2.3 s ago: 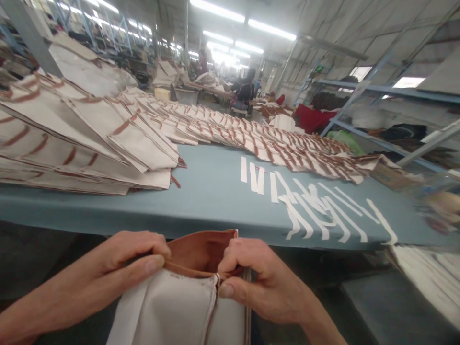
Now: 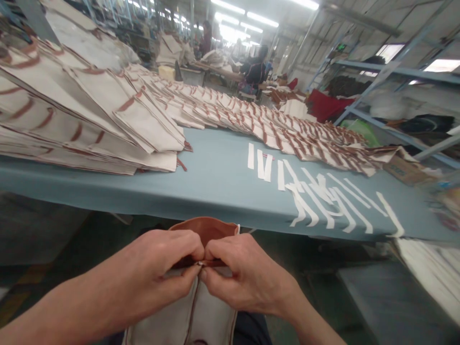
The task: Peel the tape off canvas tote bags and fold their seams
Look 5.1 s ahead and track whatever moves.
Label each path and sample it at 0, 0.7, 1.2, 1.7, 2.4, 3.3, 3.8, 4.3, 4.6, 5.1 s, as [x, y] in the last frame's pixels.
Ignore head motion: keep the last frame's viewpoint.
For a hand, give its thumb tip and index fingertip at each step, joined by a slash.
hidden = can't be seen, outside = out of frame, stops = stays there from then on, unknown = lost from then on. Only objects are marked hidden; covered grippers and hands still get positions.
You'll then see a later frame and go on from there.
cream canvas tote bag with brown lining: [193, 305] [204, 293] [205, 295] [199, 299] [199, 298] [199, 304] [201, 303] [205, 300] [205, 296] [207, 294]
right hand: [206, 274]/[217, 279] [211, 261]/[216, 272] [206, 276]/[217, 283] [205, 268]/[214, 285] [210, 266]/[216, 285] [197, 282]/[213, 291] [198, 283]/[215, 288] [205, 266]/[222, 281] [209, 265]/[225, 283] [208, 261]/[218, 285]

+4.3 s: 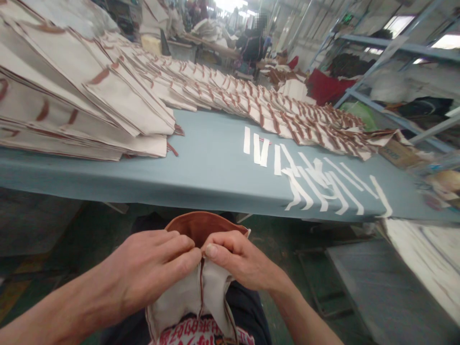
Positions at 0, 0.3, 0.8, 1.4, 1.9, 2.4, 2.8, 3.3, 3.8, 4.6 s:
cream canvas tote bag with brown lining: [195, 286] [196, 282] [197, 280] [200, 283] [195, 282] [178, 296] [180, 280] [191, 288] [209, 277] [206, 277]
left hand: [181, 256]/[195, 265] [183, 250]/[197, 261] [174, 259]/[199, 262] [183, 256]/[200, 267] [198, 251]/[177, 274] [203, 262]/[172, 276] [190, 240]/[173, 259] [203, 247]/[188, 273] [210, 249]/[201, 276] [217, 237]/[195, 256]
right hand: [194, 253]/[214, 266] [200, 251]/[217, 268] [198, 247]/[210, 270] [192, 270]/[215, 271] [204, 262]/[222, 276] [177, 288]/[205, 306] [198, 261]/[216, 277] [206, 257]/[219, 271] [210, 255]/[226, 265] [217, 249]/[222, 264]

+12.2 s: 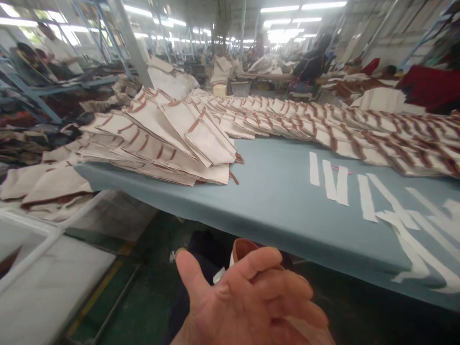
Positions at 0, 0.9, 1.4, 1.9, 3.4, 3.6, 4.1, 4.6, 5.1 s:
cream canvas tote bag with brown lining: hidden hidden hidden [255, 261] [253, 297] [253, 298] [254, 300] [296, 313] outside
left hand: [175, 251]/[273, 257] [200, 265]/[280, 270] [228, 243]/[281, 268] [255, 268]/[261, 291] unknown

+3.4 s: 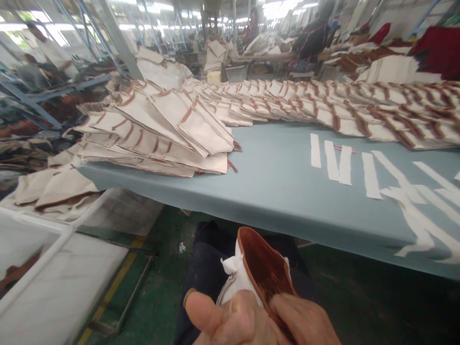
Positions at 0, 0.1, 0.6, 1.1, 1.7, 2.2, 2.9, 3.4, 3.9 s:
cream canvas tote bag with brown lining: [253, 276] [253, 277] [254, 279] [293, 287] [276, 327] [264, 321] [254, 307] [274, 332] [278, 330]

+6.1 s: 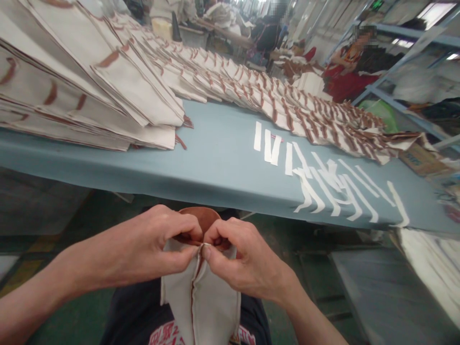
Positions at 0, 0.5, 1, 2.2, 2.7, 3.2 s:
cream canvas tote bag with brown lining: [201, 286] [204, 288] [204, 291] [197, 296] [199, 293] [201, 297]
right hand: [209, 249]/[213, 259] [207, 249]/[212, 256] [203, 255]/[207, 260] [181, 263]/[202, 266] [194, 258]/[200, 263] [197, 258]/[204, 267]

